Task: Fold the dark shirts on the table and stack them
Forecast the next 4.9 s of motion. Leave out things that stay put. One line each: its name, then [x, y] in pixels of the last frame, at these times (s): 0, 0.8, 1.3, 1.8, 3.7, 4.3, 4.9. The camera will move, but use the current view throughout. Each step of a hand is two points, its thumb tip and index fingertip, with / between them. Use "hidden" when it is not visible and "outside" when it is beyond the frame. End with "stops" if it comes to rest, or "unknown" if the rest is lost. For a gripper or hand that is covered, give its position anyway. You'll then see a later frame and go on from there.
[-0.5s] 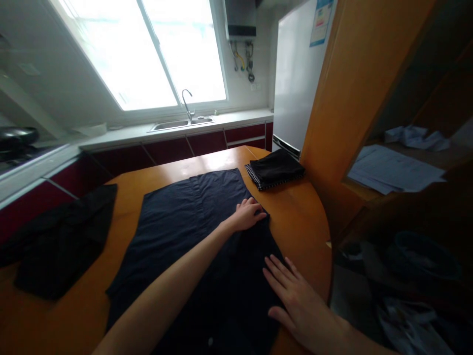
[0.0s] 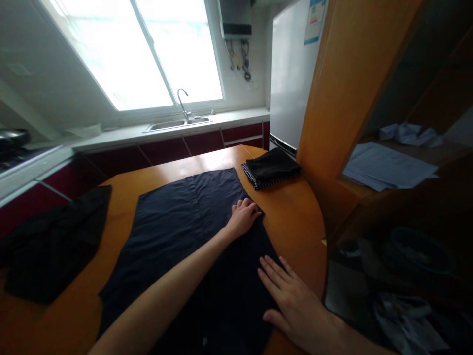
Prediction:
navy button-up shirt: [194, 245] [194, 245] [194, 245] [198, 245] [218, 242] [201, 253] [198, 256]
left hand: [260, 213]/[256, 212] [238, 263]/[248, 254] [232, 262]/[241, 261] [233, 228]/[239, 224] unknown
right hand: [265, 318]/[255, 271] [285, 257]/[275, 243] [276, 280]/[264, 263] [258, 214]/[256, 213] [267, 215]/[261, 208] [264, 219]/[267, 219] [255, 250]/[241, 232]

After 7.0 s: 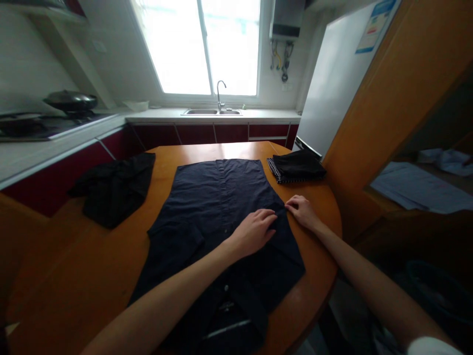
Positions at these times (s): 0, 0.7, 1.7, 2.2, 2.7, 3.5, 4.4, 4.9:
left hand: [272, 232]/[277, 220] [282, 252]/[280, 253] [280, 241]/[283, 224] [277, 238]/[280, 222] [277, 239]/[279, 221] [268, 221]/[274, 213] [197, 205]/[206, 189] [191, 227]/[190, 214]
right hand: [286, 204]/[285, 208] [287, 205]/[286, 208] [294, 201]/[287, 198] [286, 221]/[287, 207] [280, 215]/[283, 202] [294, 213]/[296, 200] [294, 211]/[295, 196] [265, 216]/[269, 203]

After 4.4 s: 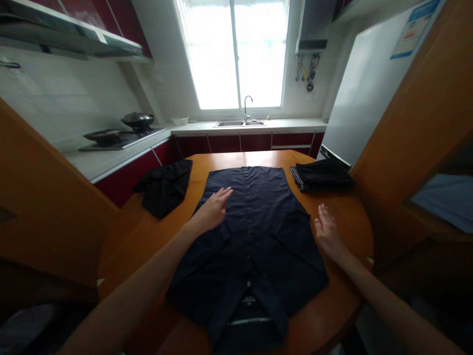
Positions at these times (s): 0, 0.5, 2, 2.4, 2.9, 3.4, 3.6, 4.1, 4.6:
left hand: [226, 204]/[234, 191] [220, 224]/[219, 212] [223, 232]/[224, 215] [224, 268]/[235, 244] [203, 310]/[218, 277] outside/[232, 311] [215, 349]/[233, 317] [221, 290]/[213, 308] [227, 276]/[227, 274]
right hand: [317, 218]/[318, 204] [287, 221]/[291, 209] [277, 236]/[275, 219] [283, 263]/[274, 238] [301, 291]/[288, 260] [293, 347]/[270, 302] [286, 337]/[270, 316] [281, 290]/[275, 286] [276, 271]/[273, 265]

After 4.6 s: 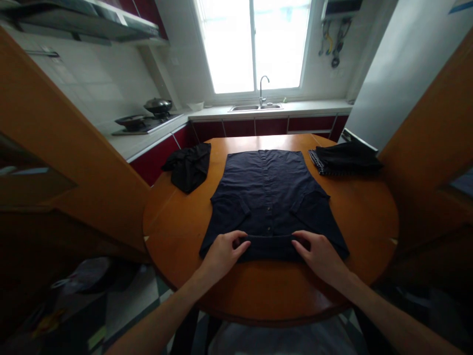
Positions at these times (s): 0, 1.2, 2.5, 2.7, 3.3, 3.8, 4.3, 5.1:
left hand: [249, 241]/[248, 240] [277, 286]/[279, 248] [256, 280]/[266, 273] [253, 284]/[268, 275] [256, 266]/[260, 268] [256, 249]/[251, 249] [277, 290]/[281, 253] [245, 284]/[250, 247]
right hand: [294, 241]/[291, 237] [295, 249]/[284, 239] [297, 281]/[288, 269] [297, 284]/[287, 274] [294, 263]/[293, 270] [297, 253]/[294, 249] [295, 257]/[284, 249] [296, 284]/[292, 250]

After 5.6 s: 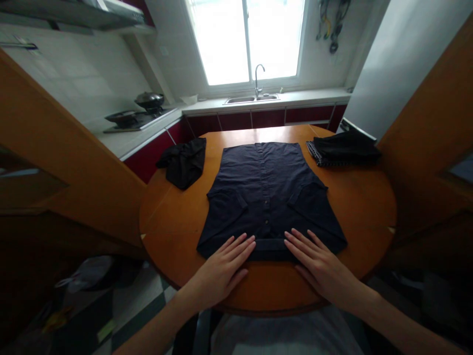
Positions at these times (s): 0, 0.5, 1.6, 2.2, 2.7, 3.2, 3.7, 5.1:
left hand: [244, 268]/[258, 244] [246, 269]/[261, 249] [254, 289]/[266, 255] [247, 273]/[261, 257] [249, 258]/[250, 241] [244, 279]/[260, 268] [245, 271]/[256, 269] [248, 231]/[246, 222]
right hand: [302, 260]/[284, 243] [300, 260]/[281, 242] [303, 267]/[286, 246] [300, 264]/[283, 253] [297, 258]/[291, 241] [300, 278]/[291, 271] [300, 267]/[293, 269] [290, 231]/[290, 224]

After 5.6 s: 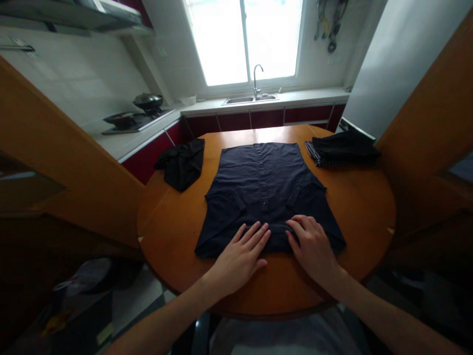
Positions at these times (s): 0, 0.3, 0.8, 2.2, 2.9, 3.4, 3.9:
left hand: [266, 259]/[273, 234] [268, 265]/[274, 233] [267, 267]/[272, 236] [260, 264]/[256, 231] [271, 262]/[267, 230] stops
right hand: [290, 232]/[286, 225] [280, 252]/[269, 230] [272, 277]/[266, 238] [277, 257]/[272, 228] [284, 250]/[280, 225] [262, 273]/[263, 232] [281, 263]/[281, 228]

